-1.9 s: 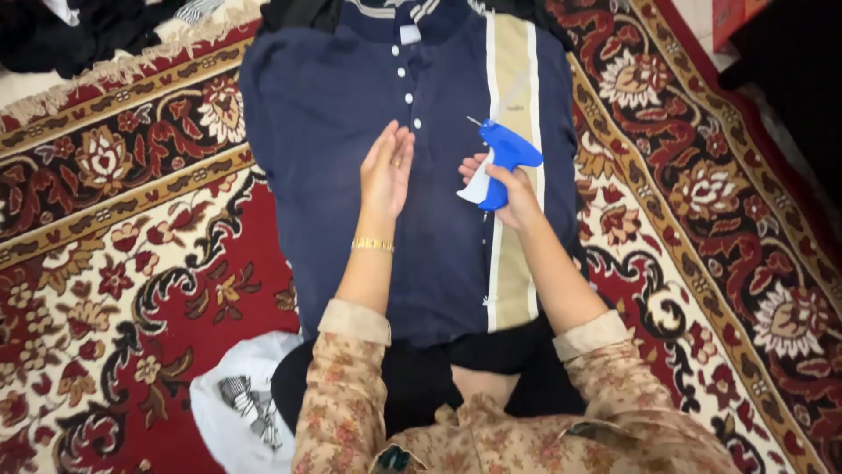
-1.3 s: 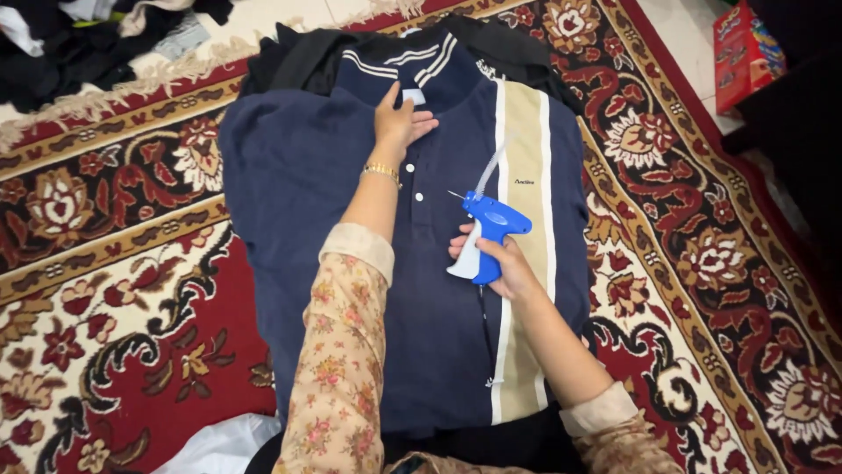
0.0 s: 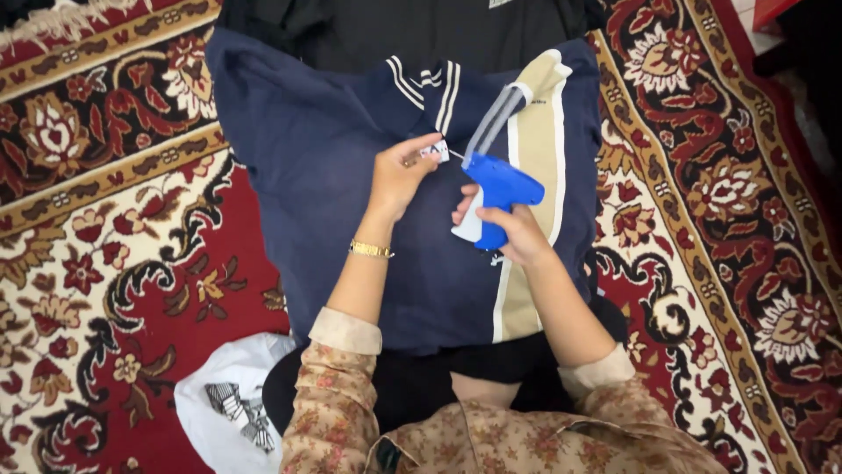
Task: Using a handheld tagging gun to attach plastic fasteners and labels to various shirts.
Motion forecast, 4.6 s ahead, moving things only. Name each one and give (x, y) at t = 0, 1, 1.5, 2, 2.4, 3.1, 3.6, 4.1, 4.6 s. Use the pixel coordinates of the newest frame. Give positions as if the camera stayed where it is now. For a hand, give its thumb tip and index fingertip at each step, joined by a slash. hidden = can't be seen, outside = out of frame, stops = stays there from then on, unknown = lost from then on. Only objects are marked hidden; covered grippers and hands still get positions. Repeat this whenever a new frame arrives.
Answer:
blue tagging gun: (499, 192) (485, 248) (518, 283) (510, 287) (498, 289) (495, 293) stops
navy polo shirt with beige stripe: (408, 211) (389, 242) (377, 243) (387, 266) (388, 260) (390, 259) stops
left hand: (441, 158)/(437, 133) (439, 225)/(436, 201) (459, 258)/(453, 229) (457, 261)/(451, 235) (448, 261)/(442, 238) (451, 266)/(446, 242) (450, 271)/(449, 248) (449, 275)/(451, 255) (447, 272)/(445, 251)
right hand: (477, 212)/(467, 189) (463, 265)/(458, 250) (491, 301)/(483, 281) (486, 305)/(478, 282) (482, 304)/(474, 288) (478, 307)/(472, 292) (475, 307)/(470, 294) (479, 313)/(468, 296) (481, 315)/(474, 301)

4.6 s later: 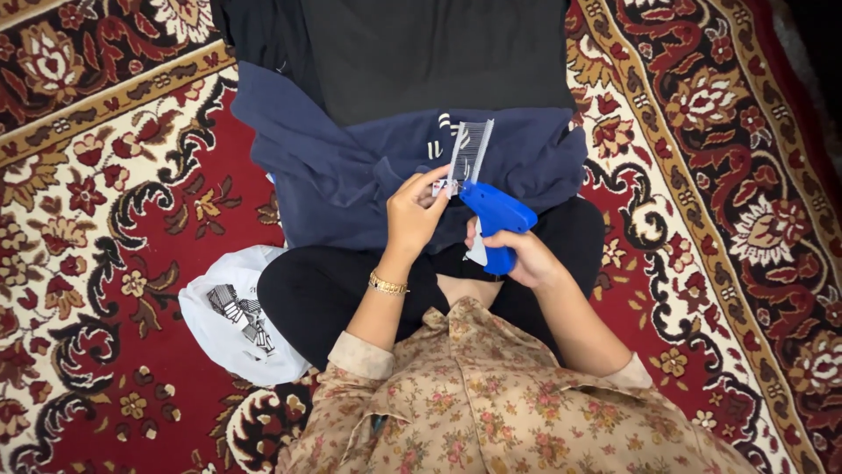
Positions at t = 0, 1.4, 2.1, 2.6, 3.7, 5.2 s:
left hand: (447, 192)/(445, 167) (453, 198)/(445, 165) (451, 212)/(447, 174) (453, 218)/(444, 175) (444, 207)/(428, 159) (439, 202)/(401, 167)
right hand: (483, 238)/(475, 223) (486, 232)/(480, 213) (515, 241)/(474, 212) (505, 241)/(478, 233) (483, 253)/(460, 208) (468, 237)/(454, 219)

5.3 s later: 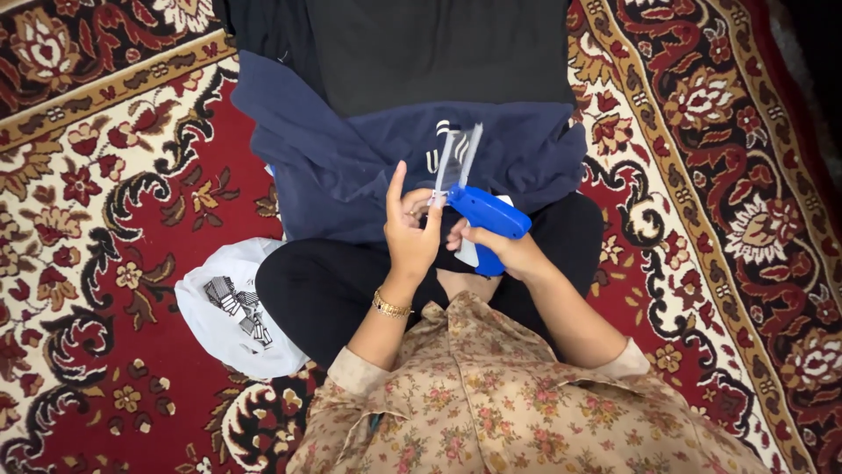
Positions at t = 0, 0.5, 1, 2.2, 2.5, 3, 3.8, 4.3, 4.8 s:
blue tagging gun: (488, 220) (486, 222) (486, 223) (484, 219) (483, 216) (491, 217) (520, 217) (525, 210) (523, 210)
left hand: (438, 202)/(396, 166) (443, 203)/(378, 170) (444, 204)/(376, 172) (443, 200)/(428, 172) (443, 199)/(428, 171) (443, 197)/(427, 166) (435, 192)/(415, 158) (434, 190)/(411, 157) (430, 181)/(409, 160)
right hand: (460, 232)/(453, 229) (456, 234)/(455, 241) (463, 237)/(461, 245) (459, 232)/(460, 251) (460, 227)/(466, 243) (466, 229)/(463, 235) (494, 230)/(481, 229) (502, 221)/(488, 219) (498, 220)/(485, 208)

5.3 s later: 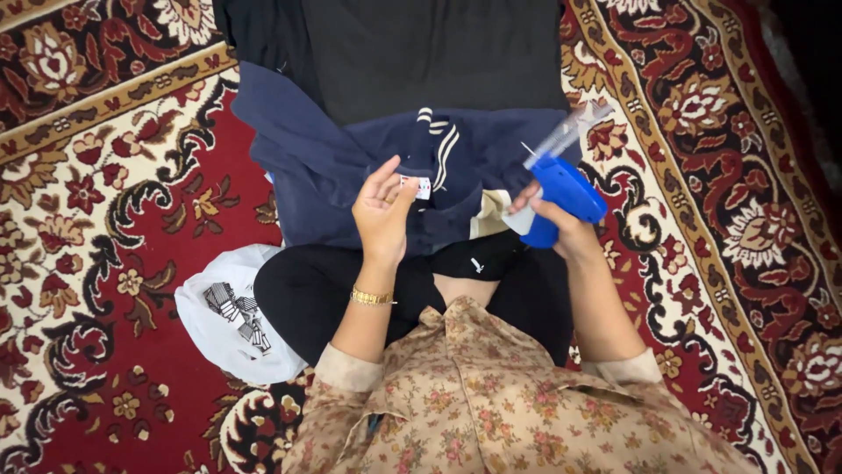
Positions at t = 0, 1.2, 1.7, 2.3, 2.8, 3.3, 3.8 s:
blue tagging gun: (563, 195) (548, 145) (504, 176) (618, 282) (610, 163) (489, 189) (474, 206)
navy polo shirt with beige stripe: (375, 167) (380, 171) (371, 152) (382, 136) (428, 165) (403, 166) (422, 148)
left hand: (419, 183)/(393, 157) (435, 182)/(413, 159) (406, 201)/(393, 186) (399, 191)/(390, 178) (424, 194)/(418, 172) (413, 298)/(405, 262) (259, 309)/(246, 299)
right hand: (534, 202)/(529, 194) (519, 155)/(505, 137) (502, 213)/(470, 170) (469, 180)/(446, 143) (593, 184)/(615, 169) (467, 206)/(462, 187) (456, 239)/(449, 212)

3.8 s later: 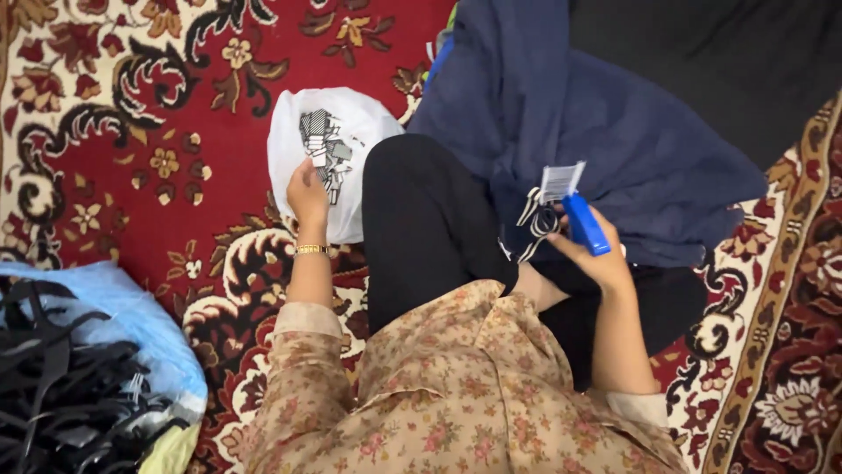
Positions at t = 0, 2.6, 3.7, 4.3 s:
blue tagging gun: (584, 224) outside (817, 88) (779, 149)
navy polo shirt with beige stripe: (579, 138) (600, 161) (601, 160) (599, 173)
left hand: (316, 175)/(310, 159) (628, 21)/(631, 19) (565, 36)/(564, 29) (578, 53)/(556, 51)
right hand: (544, 240)/(556, 212) outside (771, 108)/(805, 75) (748, 162)/(762, 155)

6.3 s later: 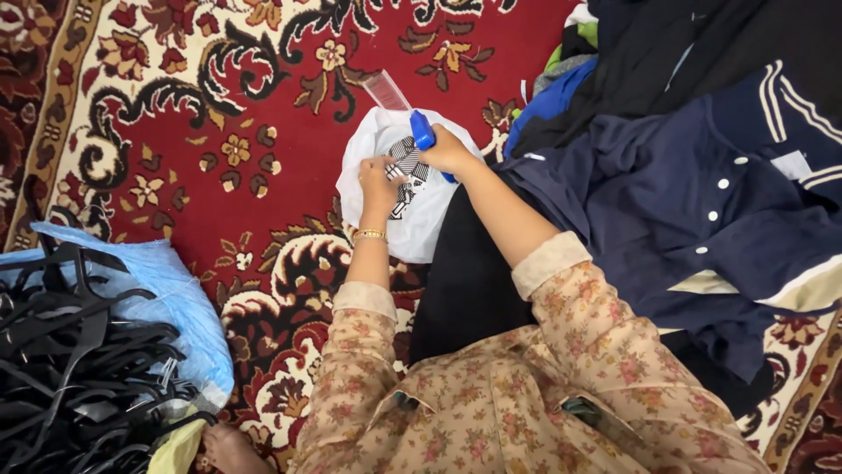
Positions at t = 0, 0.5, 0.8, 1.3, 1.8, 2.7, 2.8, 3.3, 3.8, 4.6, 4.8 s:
blue tagging gun: (424, 132) (448, 106) (638, 102) outside outside outside outside outside outside (794, 305) (794, 305)
navy polo shirt with beige stripe: (691, 217) (691, 217) (691, 217) (691, 217) (697, 222) (667, 220) (669, 221) (680, 216) (681, 218) (700, 220) (704, 221)
black-and-white striped hang tag: (407, 158) (406, 134) (557, 119) outside outside outside (828, 237) (773, 239) (771, 239) (786, 247) (790, 249)
left hand: (407, 176)/(396, 162) (418, 154)/(413, 143) (552, 161)/(546, 148) (792, 205)/(797, 202) outside/(820, 151) (760, 214)/(752, 202) (761, 213)/(756, 202) (766, 215)/(771, 205) (776, 212)/(770, 206) (803, 234)/(797, 223) (809, 239)/(803, 226)
right hand: (423, 160)/(425, 141) (416, 125)/(428, 114) (577, 103)/(600, 89) outside outside outside outside (807, 228)/(825, 227) (811, 232)/(827, 232) (759, 287)/(758, 280) (762, 286)/(761, 279)

